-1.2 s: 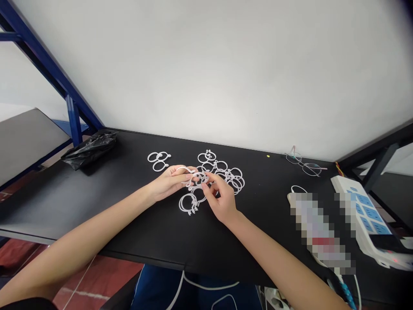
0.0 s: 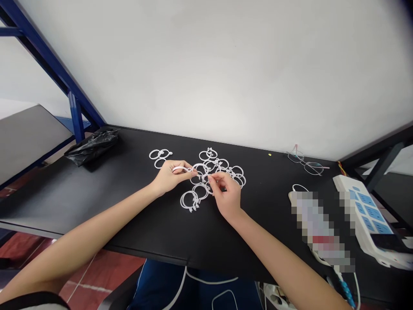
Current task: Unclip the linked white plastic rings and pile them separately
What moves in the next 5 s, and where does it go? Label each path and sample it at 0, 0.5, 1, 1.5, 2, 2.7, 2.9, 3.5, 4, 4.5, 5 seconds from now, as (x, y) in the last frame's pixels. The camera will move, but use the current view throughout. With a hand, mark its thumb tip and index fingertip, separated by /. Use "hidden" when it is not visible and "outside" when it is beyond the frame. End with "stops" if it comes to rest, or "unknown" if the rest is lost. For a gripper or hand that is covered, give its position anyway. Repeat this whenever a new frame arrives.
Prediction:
white plastic ring: (181, 169) (180, 166) (183, 175) (186, 188) (186, 183) (188, 183) (188, 184) (188, 185) (187, 185) (188, 184) (166, 153)
left hand: (198, 173)/(180, 178) (195, 170)/(172, 171) unknown
right hand: (210, 177)/(210, 180) (212, 176)/(210, 178) (213, 176)/(212, 176) (200, 197)/(196, 186) (208, 196)/(205, 190) (211, 194)/(207, 199) (211, 194)/(208, 199) (210, 196)/(209, 203) (208, 197)/(209, 207) (208, 196)/(212, 208) (217, 190)/(222, 205)

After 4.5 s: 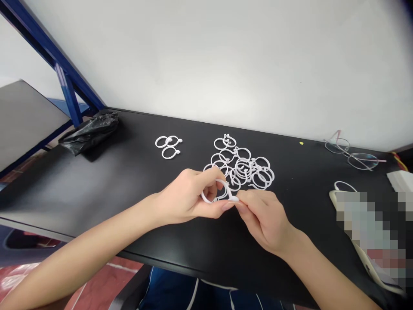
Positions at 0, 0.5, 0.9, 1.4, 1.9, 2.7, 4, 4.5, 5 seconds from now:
white plastic ring: (215, 191) (175, 141) (169, 144) (169, 148) (167, 154) stops
white plastic ring: (205, 198) (205, 198) (205, 198) (205, 198) (205, 197) (218, 189) (222, 192) stops
left hand: (233, 202)/(219, 193) (187, 147)/(176, 144) (182, 147)/(167, 147) (190, 153)/(180, 145) (208, 192)/(207, 191) (214, 182)/(210, 182) (225, 219)/(233, 182) (224, 220)/(235, 185) (225, 219)/(237, 185)
right hand: (237, 202)/(242, 219) (247, 193)/(258, 215) (249, 191)/(258, 213) (247, 192)/(254, 214) (247, 192)/(247, 210) (226, 204)/(229, 193) (247, 203)/(240, 208) stops

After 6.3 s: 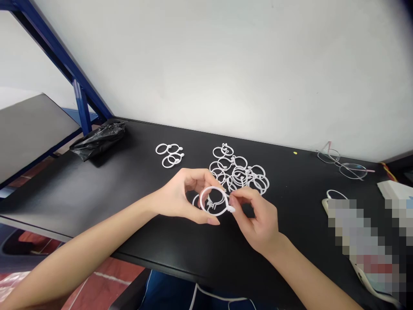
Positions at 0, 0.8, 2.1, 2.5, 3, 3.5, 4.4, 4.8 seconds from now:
white plastic ring: (214, 201) (207, 185) (202, 173) (185, 167) (180, 164) stops
white plastic ring: hidden (213, 205) (227, 188) (228, 191) (229, 194) (224, 201) (216, 199) (213, 203)
left hand: (215, 227)/(218, 195) (216, 203)/(209, 179) (208, 175)/(208, 164) (195, 169)/(189, 164) (187, 167)/(192, 161) (223, 213)/(239, 196) (226, 219)/(226, 195) (225, 212)/(223, 196)
right hand: (234, 200)/(230, 201) (210, 212)/(202, 210) (225, 201)/(223, 206) (223, 201)/(219, 207) (223, 203)/(218, 211) (221, 208)/(219, 215) (220, 211)/(222, 206) (222, 212)/(220, 210)

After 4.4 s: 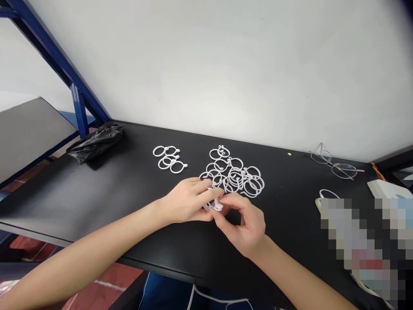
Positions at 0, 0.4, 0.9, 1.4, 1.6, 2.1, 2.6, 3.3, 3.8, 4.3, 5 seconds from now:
white plastic ring: (212, 199) (209, 202) (208, 206) (208, 204) (205, 200) (203, 197) (204, 201) (204, 203) (205, 202) (204, 200) (201, 187)
left hand: (221, 218)/(222, 194) (220, 212)/(219, 196) (223, 218)/(220, 201) (219, 226)/(213, 200) (219, 216)/(212, 199) (217, 204)/(210, 203) (218, 205)/(211, 211) (219, 208)/(210, 212) (219, 208)/(211, 212) (218, 203)/(209, 212) (211, 186)/(207, 200)
right hand: (215, 211)/(217, 205) (218, 212)/(215, 209) (222, 210)/(220, 211) (224, 206)/(219, 202) (222, 203)/(218, 199) (221, 203)/(219, 208) (221, 205)/(221, 218) (222, 208)/(220, 221) (223, 207)/(221, 222) (221, 204)/(222, 221) (215, 204)/(214, 214)

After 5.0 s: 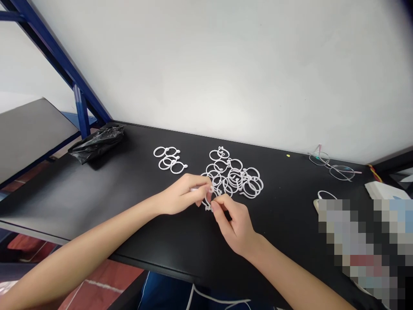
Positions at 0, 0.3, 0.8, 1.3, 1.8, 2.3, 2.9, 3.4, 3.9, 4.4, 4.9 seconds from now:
white plastic ring: (201, 187) (182, 161) (179, 164) (181, 165) stops
white plastic ring: hidden (210, 197) (209, 196) (209, 195) (212, 195) (214, 187) (209, 185) (209, 184) (211, 186) (207, 193) (204, 192)
left hand: (211, 186)/(207, 200) (192, 161)/(190, 162) (187, 165)/(184, 165) (195, 168)/(196, 165) (204, 189)/(210, 188) (205, 186)/(205, 190) (208, 182)/(208, 183) (205, 179)/(208, 179) (206, 183)/(214, 176) (210, 201)/(217, 181) (215, 200)/(209, 194)
right hand: (214, 204)/(213, 214) (207, 205)/(208, 204) (209, 204)/(209, 208) (214, 201)/(211, 210) (216, 200)/(212, 208) (220, 196)/(213, 201) (216, 199)/(208, 201) (218, 199)/(210, 198) (216, 202)/(208, 204) (221, 202)/(218, 199) (219, 203)/(216, 200)

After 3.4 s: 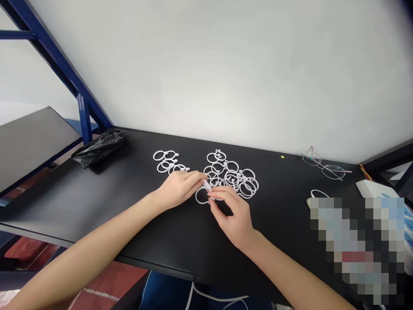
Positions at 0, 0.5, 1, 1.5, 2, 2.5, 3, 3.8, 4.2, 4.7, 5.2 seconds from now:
white plastic ring: (206, 184) (208, 186) (204, 193) (201, 192) (201, 197) (201, 197) (200, 194) (199, 196) stops
left hand: (203, 180)/(205, 180) (204, 183)/(211, 177) (207, 200)/(213, 182) (212, 199)/(206, 194) (212, 205)/(203, 205) (212, 202)/(203, 202) (211, 199)/(201, 199) (208, 202)/(199, 202) (208, 202)/(200, 201) (209, 200)/(201, 203) (209, 201)/(206, 203)
right hand: (215, 198)/(207, 197) (213, 201)/(205, 202) (217, 201)/(214, 198) (215, 201)/(212, 199) (214, 210)/(218, 224) (217, 206)/(216, 220) (217, 204)/(217, 219) (214, 206)/(218, 221) (214, 206)/(218, 220) (215, 206)/(226, 221) (213, 205)/(224, 221)

